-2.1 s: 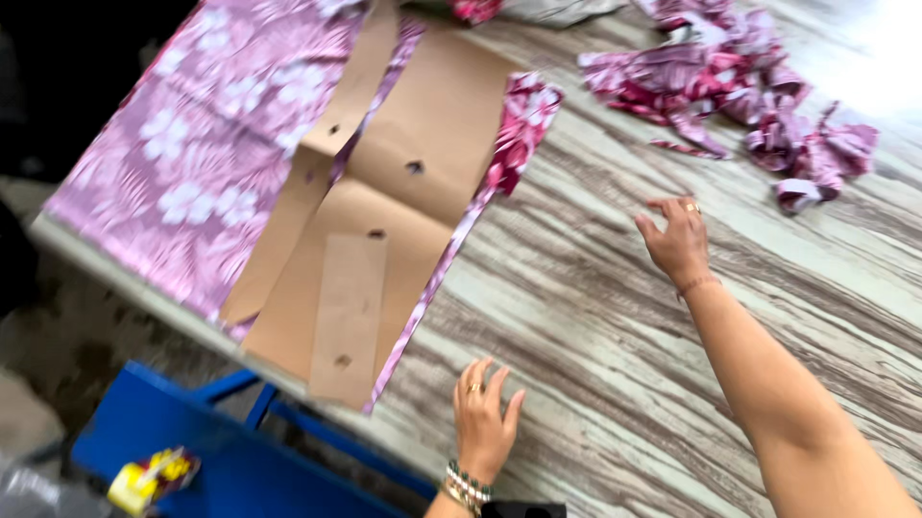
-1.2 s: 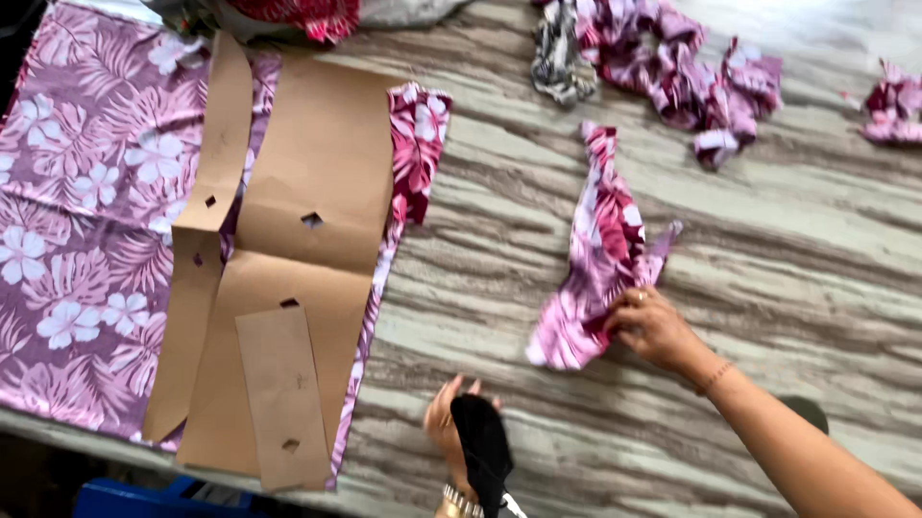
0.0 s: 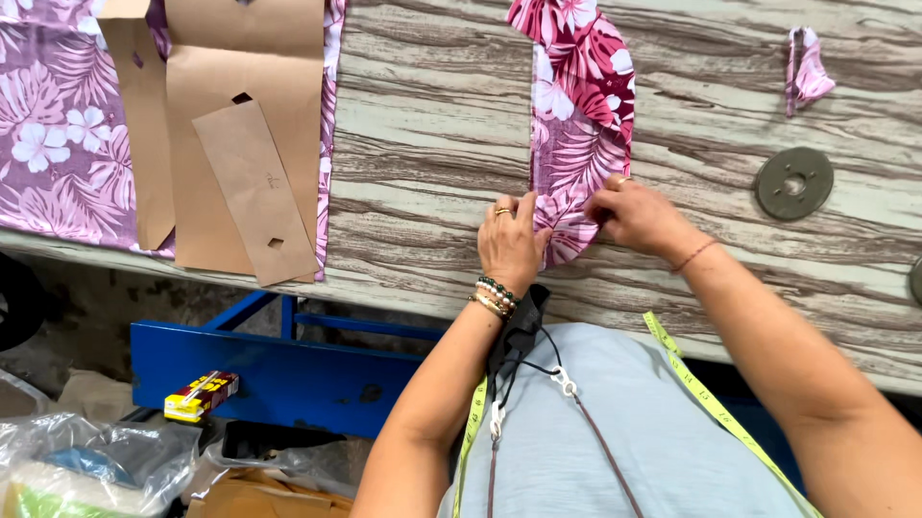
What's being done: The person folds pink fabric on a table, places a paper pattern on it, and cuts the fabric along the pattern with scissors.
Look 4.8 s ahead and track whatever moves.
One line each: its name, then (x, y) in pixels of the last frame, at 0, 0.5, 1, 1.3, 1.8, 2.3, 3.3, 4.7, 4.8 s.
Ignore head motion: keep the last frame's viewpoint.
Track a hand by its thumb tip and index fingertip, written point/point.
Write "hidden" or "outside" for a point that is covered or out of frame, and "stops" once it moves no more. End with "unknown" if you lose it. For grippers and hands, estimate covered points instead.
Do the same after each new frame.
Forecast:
curved pink floral fabric piece: (581, 129) (573, 120) (564, 110) (563, 100) (542, 75) (533, 36) (550, 173) stops
left hand: (546, 236)/(532, 198) (545, 242)/(553, 225) (546, 243)/(561, 222) (567, 242)/(580, 232) (546, 95)/(504, 47) (437, 98)/(440, 80) (414, 213)/(414, 195) (486, 212)/(487, 198) (518, 209)/(511, 187)
right hand: (610, 228)/(588, 212) (593, 118)/(598, 77) (607, 17)/outside outside outside (738, 43)/(740, 31) (525, 216)/(520, 201) (577, 206)/(598, 174) (595, 207)/(623, 173)

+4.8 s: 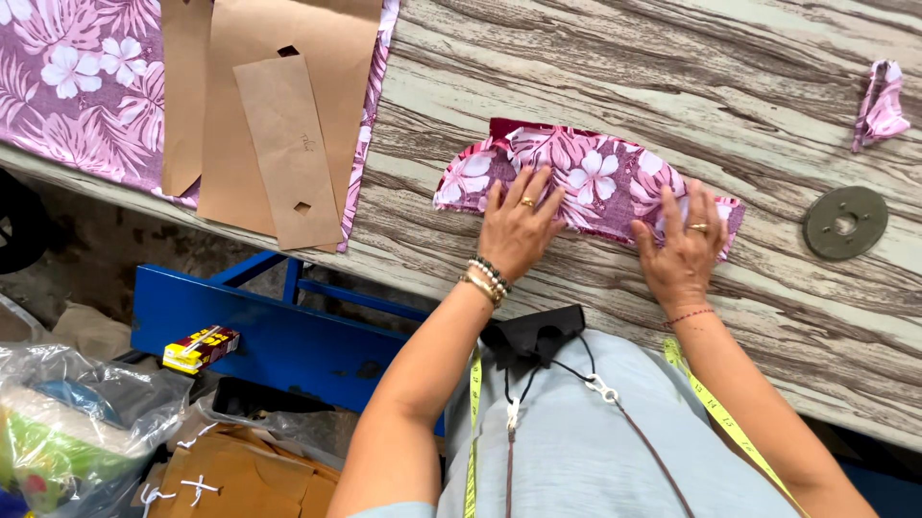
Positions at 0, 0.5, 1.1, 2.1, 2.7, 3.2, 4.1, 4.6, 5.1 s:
curved pink floral fabric piece: (591, 181) (592, 186) (623, 188) (597, 190) (603, 194) (613, 200) (570, 195) (556, 195) (539, 197)
small rectangular brown paper pattern: (287, 151) (287, 151) (287, 151) (284, 144) (594, 275) (578, 297) stops
left hand: (556, 211)/(552, 187) (514, 175)/(487, 141) (327, 198)/(255, 194) (310, 193)/(269, 183) (536, 295)/(539, 270) (500, 178)/(487, 172) (488, 184)/(493, 190) (472, 191)/(467, 177) (459, 192)/(451, 178)
right hand: (637, 220)/(671, 189) (693, 231)/(730, 229) (726, 229)/(759, 227) (713, 240)/(751, 233) (657, 275)/(656, 235) (671, 264)/(698, 248) (525, 147)/(512, 143) (520, 151)/(521, 142) (519, 152)/(517, 140)

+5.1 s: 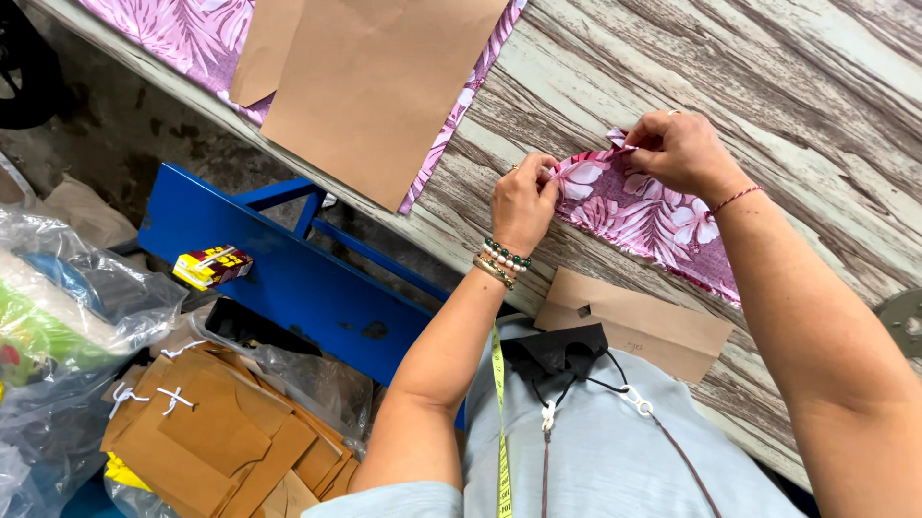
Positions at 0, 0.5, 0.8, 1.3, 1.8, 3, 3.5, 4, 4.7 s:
curved pink floral fabric piece: (648, 216) (649, 213) (645, 212) (690, 207) (687, 209) (680, 211) (681, 216) (686, 199) (694, 169)
small rectangular brown paper pattern: (634, 322) (634, 322) (634, 322) (634, 322) (634, 322) (606, 306) (601, 304) (649, 254) (668, 216)
left hand: (557, 185)/(556, 168) (551, 180)/(550, 163) (547, 177)/(546, 165) (546, 169)/(555, 155) (561, 168)/(566, 149) (549, 292)/(548, 252) (547, 289)/(543, 262) (582, 219)/(595, 199) (601, 185)/(597, 149)
right hand: (630, 160)/(631, 147) (621, 155)/(625, 142) (616, 155)/(627, 143) (633, 220)/(672, 181) (779, 292)/(823, 291) (717, 293)/(761, 275) (687, 309)/(690, 306) (811, 296)/(811, 300) (748, 266)/(775, 259)

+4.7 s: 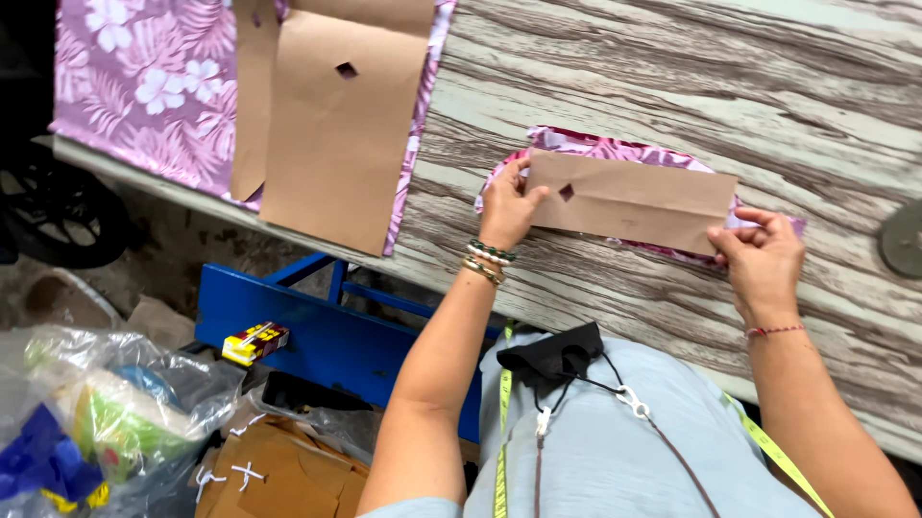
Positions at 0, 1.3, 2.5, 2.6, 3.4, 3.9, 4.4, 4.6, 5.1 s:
left hand: (546, 191)/(536, 161) (528, 190)/(524, 171) (542, 184)/(534, 162) (566, 179)/(559, 155) (608, 136)/(589, 121) (601, 144)/(585, 133) (610, 132)/(592, 117) stops
right hand: (712, 229)/(737, 215) (713, 228)/(734, 219) (721, 217)/(741, 208) (738, 193)/(756, 184) outside outside outside outside outside

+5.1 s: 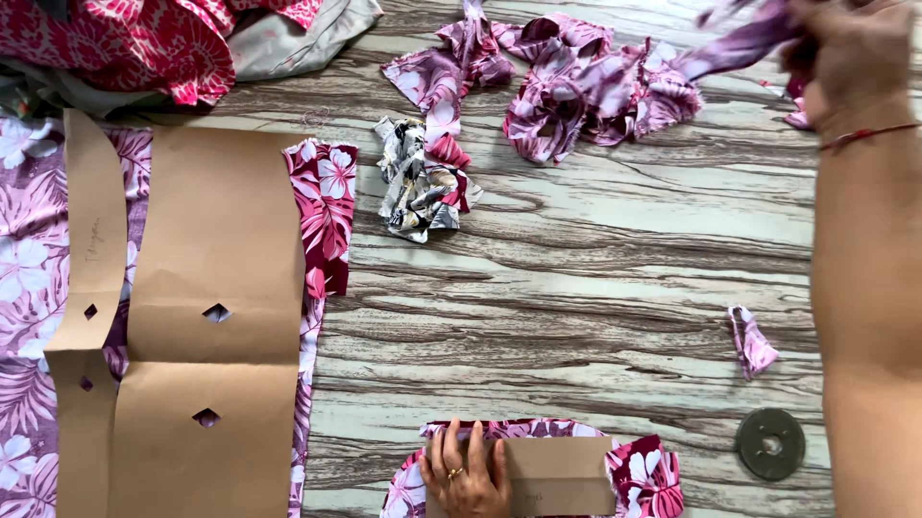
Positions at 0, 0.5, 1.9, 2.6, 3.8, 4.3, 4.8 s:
long purple floral fabric strip: (591, 89) (591, 89) (653, 91) hidden hidden hidden hidden
crumpled purple floral fabric scrap: (746, 40) outside outside hidden hidden hidden hidden
left hand: (500, 442)/(480, 424) (501, 444)/(479, 427) (502, 443)/(480, 425) (502, 451)/(481, 433) (487, 446)/(474, 429) (453, 488)/(439, 472) (451, 500)/(435, 486)
right hand: (780, 16)/(800, 15) (641, 140)/(651, 119) (799, 67)/(818, 62) (669, 475)/(674, 461) (656, 490)/(667, 473) (616, 489)/(623, 471) (610, 466)/(618, 456)

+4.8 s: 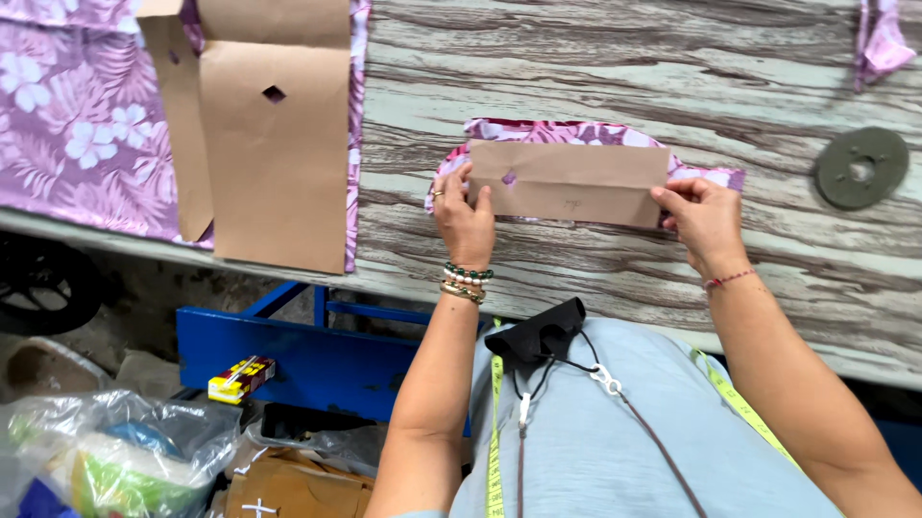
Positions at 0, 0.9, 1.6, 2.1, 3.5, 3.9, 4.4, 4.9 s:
small rectangular brown paper pattern: (568, 183) (580, 185) (583, 185) (582, 186) (587, 185) (591, 187) (584, 187) (568, 179)
left hand: (488, 191)/(473, 168) (464, 174)/(452, 161) (455, 166)/(458, 175) (462, 171)/(454, 164) (469, 171)/(466, 172) (468, 179)/(474, 182) (464, 165)/(462, 162) (469, 165)/(463, 154)
right hand: (656, 190)/(667, 186) (663, 193)/(674, 193) (665, 195)/(674, 193) (664, 196)/(674, 195) (668, 197)/(679, 196) (672, 200)/(684, 199) (670, 197)/(679, 194) (658, 189)/(671, 185)

